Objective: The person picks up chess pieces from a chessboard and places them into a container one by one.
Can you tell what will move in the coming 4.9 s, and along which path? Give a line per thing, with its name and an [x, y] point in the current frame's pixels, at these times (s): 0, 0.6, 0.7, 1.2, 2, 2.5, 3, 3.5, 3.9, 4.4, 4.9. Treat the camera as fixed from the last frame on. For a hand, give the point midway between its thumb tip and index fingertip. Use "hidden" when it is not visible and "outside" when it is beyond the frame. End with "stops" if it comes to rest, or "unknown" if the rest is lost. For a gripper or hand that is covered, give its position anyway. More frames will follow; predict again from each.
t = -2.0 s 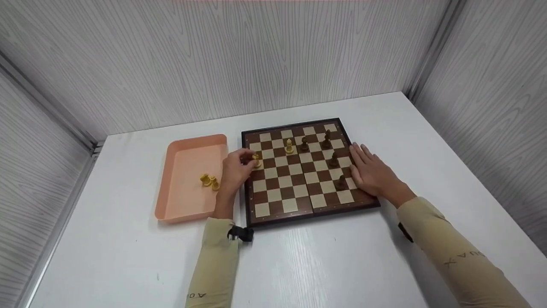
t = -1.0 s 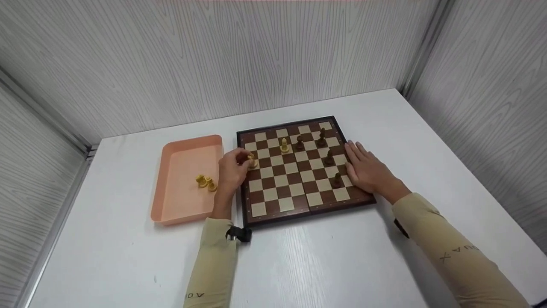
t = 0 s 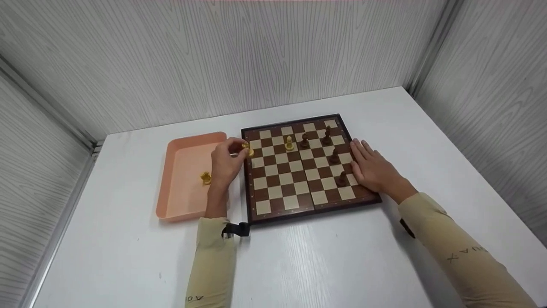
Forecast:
light yellow chess pawn: [248, 150] [235, 148] [233, 148] [223, 149] [206, 154] [197, 162] [197, 170] stops
left hand: [244, 142] [230, 140] [228, 140] [218, 141] [200, 146] [191, 154] [190, 161] [191, 166] [192, 166] [190, 165] [190, 155]

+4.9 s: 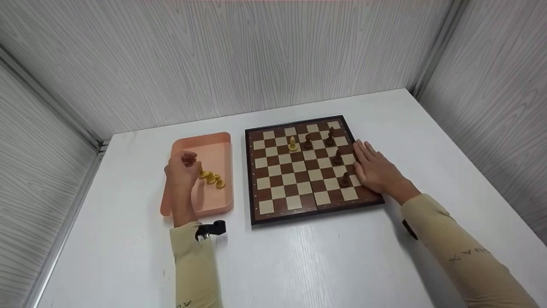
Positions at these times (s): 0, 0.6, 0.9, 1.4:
left hand: [195, 154] [220, 145] [240, 140] [265, 136]

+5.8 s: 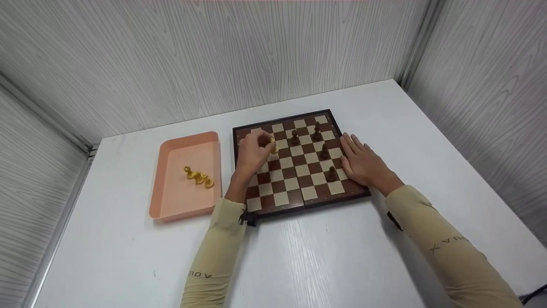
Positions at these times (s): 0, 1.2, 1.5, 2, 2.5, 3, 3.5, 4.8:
light yellow chess bishop: hidden [252, 156] [231, 150] [205, 150] [180, 157] [178, 167] [176, 170] [178, 179]

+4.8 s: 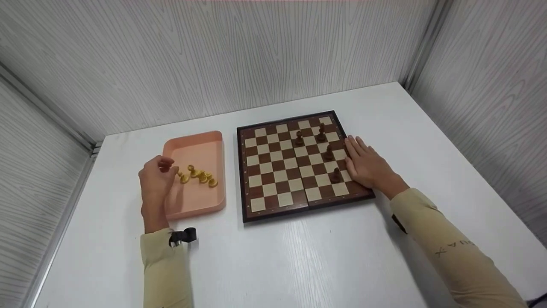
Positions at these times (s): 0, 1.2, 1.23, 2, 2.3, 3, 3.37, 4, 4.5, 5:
left hand: [173, 160] [213, 148] [214, 148] [242, 145] [260, 145] [287, 152] [301, 155] [320, 161] [329, 166] [333, 168]

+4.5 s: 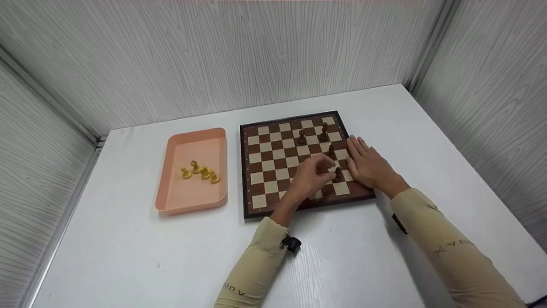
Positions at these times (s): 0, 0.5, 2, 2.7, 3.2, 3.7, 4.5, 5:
dark brown chess pawn: [338, 175] [338, 176] [341, 173] [337, 176] [325, 176] [311, 170] [284, 170] [255, 174]
left hand: [331, 165] [335, 167] [340, 163] [336, 166] [325, 166] [310, 160] [282, 160] [252, 164]

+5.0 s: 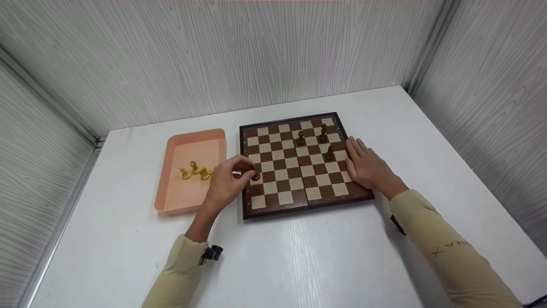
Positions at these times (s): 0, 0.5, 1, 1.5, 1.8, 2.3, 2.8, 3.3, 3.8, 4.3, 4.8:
dark brown chess pawn: [255, 175] [234, 174] [214, 173] [207, 179] [205, 182] [208, 186] [208, 187] [208, 187] [208, 187] hidden hidden
left hand: [252, 165] [230, 165] [210, 164] [203, 169] [200, 172] [202, 177] [203, 178] [201, 175] [206, 168] [226, 164] [244, 159]

